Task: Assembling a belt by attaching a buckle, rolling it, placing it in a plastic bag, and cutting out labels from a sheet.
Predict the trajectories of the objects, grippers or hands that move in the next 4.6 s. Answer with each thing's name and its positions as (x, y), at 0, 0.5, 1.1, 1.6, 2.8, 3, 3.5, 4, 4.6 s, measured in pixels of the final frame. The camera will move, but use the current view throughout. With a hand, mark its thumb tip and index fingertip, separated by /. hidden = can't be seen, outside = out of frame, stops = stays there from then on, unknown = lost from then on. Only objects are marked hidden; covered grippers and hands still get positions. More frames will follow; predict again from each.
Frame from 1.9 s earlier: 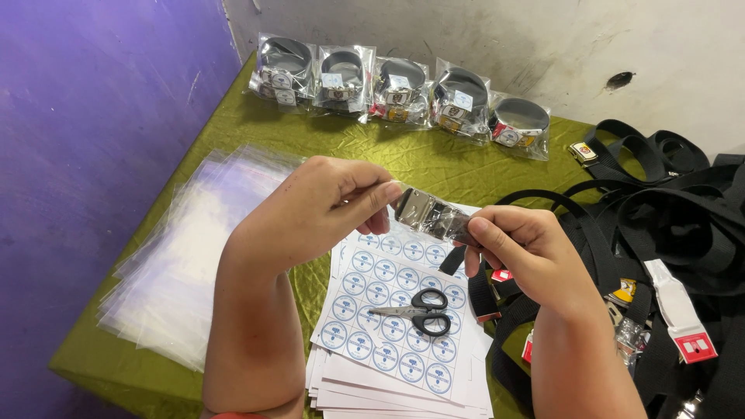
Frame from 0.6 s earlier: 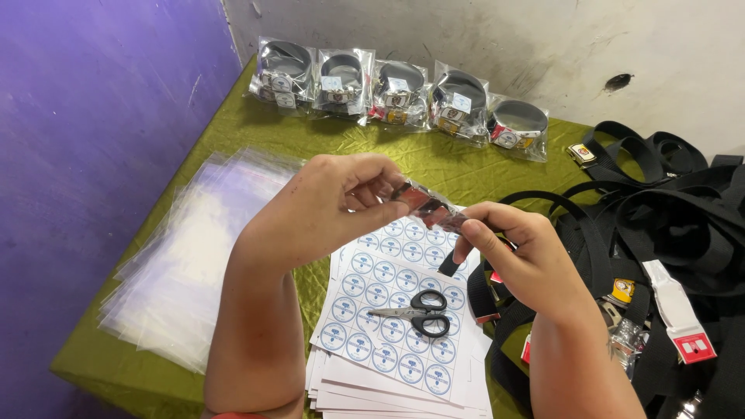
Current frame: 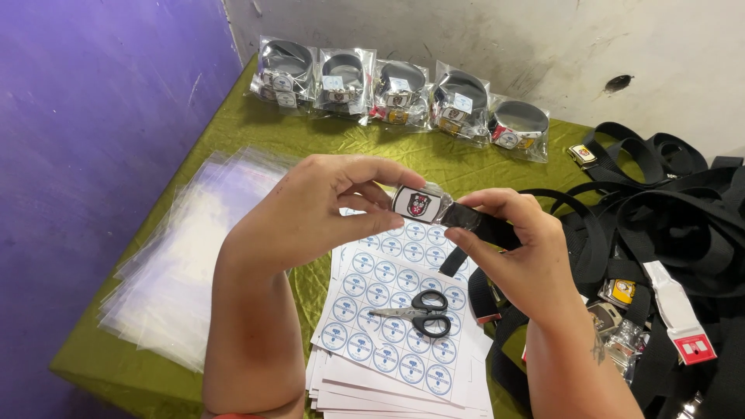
black belt with crest buckle: (454, 215) (447, 223) (424, 226) (431, 235) (441, 285) (443, 288) (450, 286) (420, 210) (421, 218)
left hand: (401, 225)/(423, 189) (407, 223)/(418, 194) (380, 209)/(393, 203) (434, 236)/(443, 222) (374, 242)/(372, 218) (390, 248)/(389, 231) (411, 272)/(415, 266) (405, 259)/(405, 255) (375, 234)/(363, 205)
right hand: (452, 235)/(468, 205) (441, 241)/(454, 213) (455, 237)/(455, 234) (451, 244)/(449, 240) (453, 232)/(454, 231) (509, 225)/(503, 216) (491, 196)/(488, 195) (394, 218)/(383, 207) (432, 251)/(431, 253)

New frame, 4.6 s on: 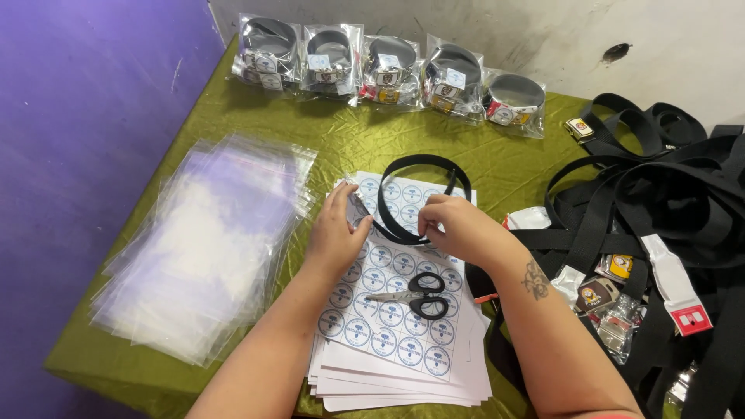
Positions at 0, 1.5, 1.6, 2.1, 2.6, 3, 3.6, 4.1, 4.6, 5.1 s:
black belt with crest buckle: (417, 199) (420, 199) (420, 199) (417, 199) (407, 198) (409, 217) (413, 221) (410, 222) (403, 220) (399, 214)
left hand: (371, 217)/(357, 189) (371, 226)/(372, 187) (370, 225)/(372, 184) (373, 224)/(371, 188) (358, 209)/(351, 166) (366, 228)/(359, 188) (372, 237)/(374, 197) (371, 232)/(375, 188) (366, 226)/(367, 183) (368, 227)/(369, 184)
right hand: (430, 232)/(429, 235) (445, 199)/(433, 199) (442, 201)/(433, 201) (450, 202)/(461, 176) (461, 197)/(442, 170) (453, 214)/(437, 188) (441, 202)/(436, 205) (420, 226)/(403, 202) (407, 229)/(417, 236) (400, 233)/(393, 221)

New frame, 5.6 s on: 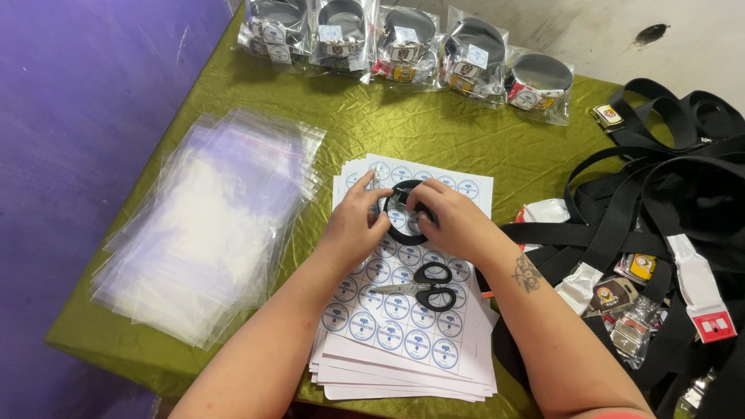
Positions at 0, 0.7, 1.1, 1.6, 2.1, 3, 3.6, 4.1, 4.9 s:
black belt with crest buckle: (406, 212) (411, 212) (432, 210) (428, 207) (429, 208) (426, 214) (421, 212) (419, 215) (416, 196)
left hand: (384, 217)/(392, 196) (397, 212)/(393, 178) (403, 217)/(404, 189) (401, 221)/(407, 208) (399, 218)/(409, 200) (398, 219)/(402, 191) (397, 217)/(399, 189) (403, 211)/(399, 177) (387, 214)/(396, 191)
right hand: (421, 219)/(415, 212) (419, 207)/(408, 202) (456, 186)/(459, 175) (452, 200)/(443, 170) (424, 233)/(419, 233) (445, 200)/(441, 202) (433, 218)/(424, 208) (423, 233)/(434, 237) (436, 229)/(430, 219)

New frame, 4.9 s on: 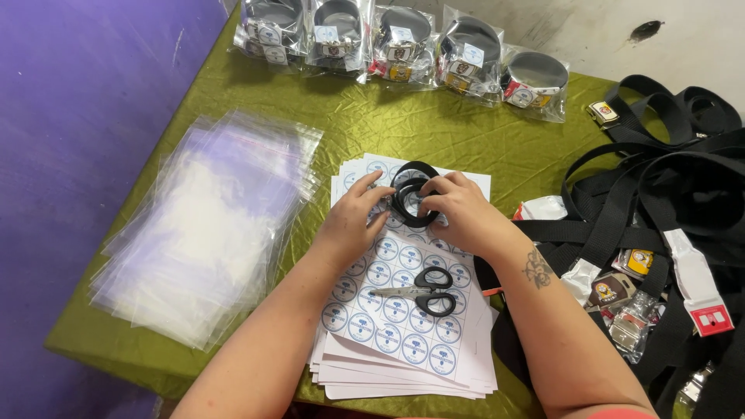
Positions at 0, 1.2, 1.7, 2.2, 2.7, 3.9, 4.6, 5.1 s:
black belt with crest buckle: (413, 196) (412, 181) (414, 181) (419, 174) (415, 179) (412, 199) (416, 198) (428, 192)
clear plastic bag: hidden (249, 196) (278, 153) (368, 173) (338, 170) (340, 173) (320, 160) (310, 155)
left hand: (385, 214)/(393, 191) (276, 176)/(249, 157) (298, 158)/(290, 134) (391, 204)/(398, 169) (366, 184)/(367, 160) (418, 224)/(417, 196) (354, 192)/(365, 186) (343, 184)/(357, 173)
right hand: (434, 228)/(427, 218) (427, 218)/(428, 193) (427, 200)/(428, 181) (405, 201)/(401, 199) (410, 220)/(418, 178) (426, 228)/(414, 200) (439, 220)/(423, 200) (452, 209)/(436, 188)

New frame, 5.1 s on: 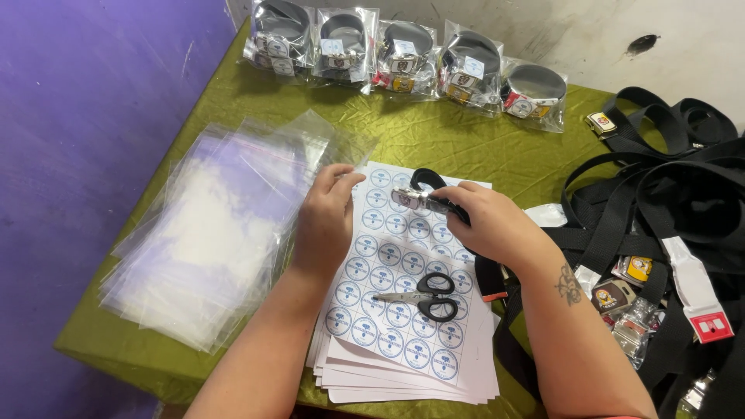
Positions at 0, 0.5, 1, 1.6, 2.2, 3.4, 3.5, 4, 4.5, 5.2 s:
black belt with crest buckle: (430, 198) (435, 195) (436, 195) (437, 195) (401, 205) (396, 211) (396, 212) (399, 209) (401, 207) (412, 199)
clear plastic bag: (315, 161) (319, 167) (326, 166) (326, 161) (329, 162) (326, 165) (326, 168) (333, 153) (324, 158) (342, 160)
left hand: (347, 189)/(361, 179) (357, 201)/(365, 184) (367, 214)/(373, 183) (375, 216)/(374, 189) (377, 219)/(378, 179) (371, 216)/(373, 182) (380, 218)/(368, 185) (358, 196)/(371, 178) (349, 197)/(366, 172) (372, 215)/(387, 170)
right hand: (453, 214)/(438, 194) (457, 213)/(443, 192) (459, 215)/(445, 194) (460, 216)/(446, 194) (426, 218)/(409, 203) (409, 231)/(404, 218) (409, 231)/(404, 218) (418, 224)/(411, 213) (423, 223)/(412, 213) (434, 208)/(425, 200)

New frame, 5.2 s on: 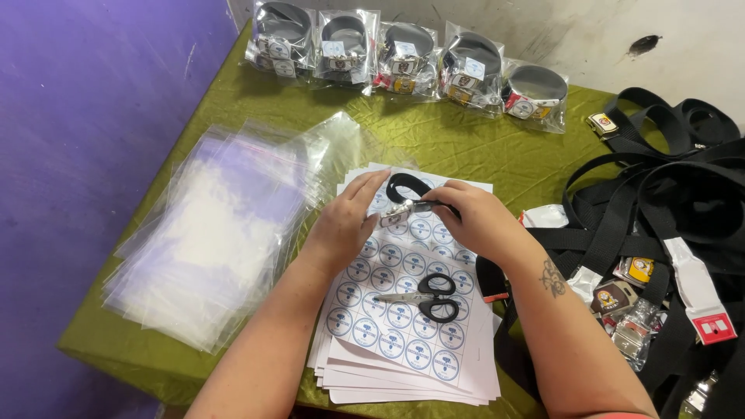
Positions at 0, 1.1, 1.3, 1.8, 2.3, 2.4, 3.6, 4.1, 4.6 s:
black belt with crest buckle: (412, 200) (404, 204) (408, 203) (410, 201) (399, 209) (397, 205) (398, 198) (388, 189) (389, 186)
clear plastic bag: (342, 162) (332, 172) (331, 171) (334, 167) (317, 160) (333, 150) (339, 135) (329, 147) (326, 139)
left hand: (373, 216)/(387, 172) (369, 221)/(385, 173) (370, 215)/(382, 169) (371, 215)/(392, 180) (376, 221)/(397, 185) (382, 222)/(404, 189) (398, 229)/(425, 191) (426, 247)/(446, 215) (346, 179)/(336, 152)
right hand: (434, 209)/(425, 201) (432, 209)/(421, 205) (432, 209)/(421, 203) (431, 215)/(427, 207) (408, 223)/(405, 216) (409, 223)/(407, 215) (409, 198)/(400, 199) (405, 207)/(402, 194) (407, 205)/(406, 190)

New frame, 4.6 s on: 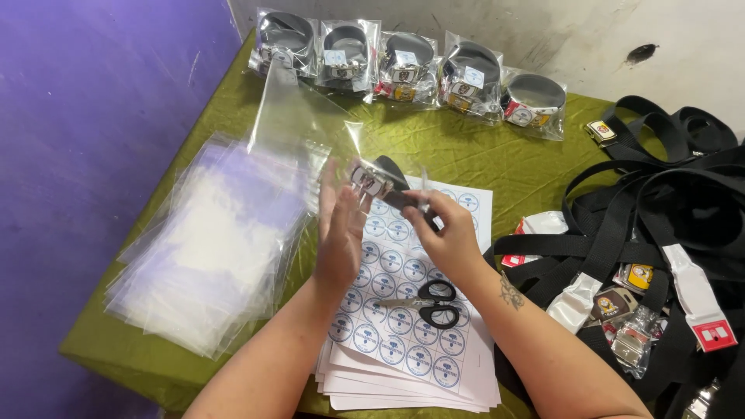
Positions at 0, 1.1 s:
clear plastic bag: (328, 145) (353, 169)
left hand: (348, 184)/(338, 158) (359, 187)/(368, 186)
right hand: (408, 210)/(406, 195) (396, 215)/(394, 203)

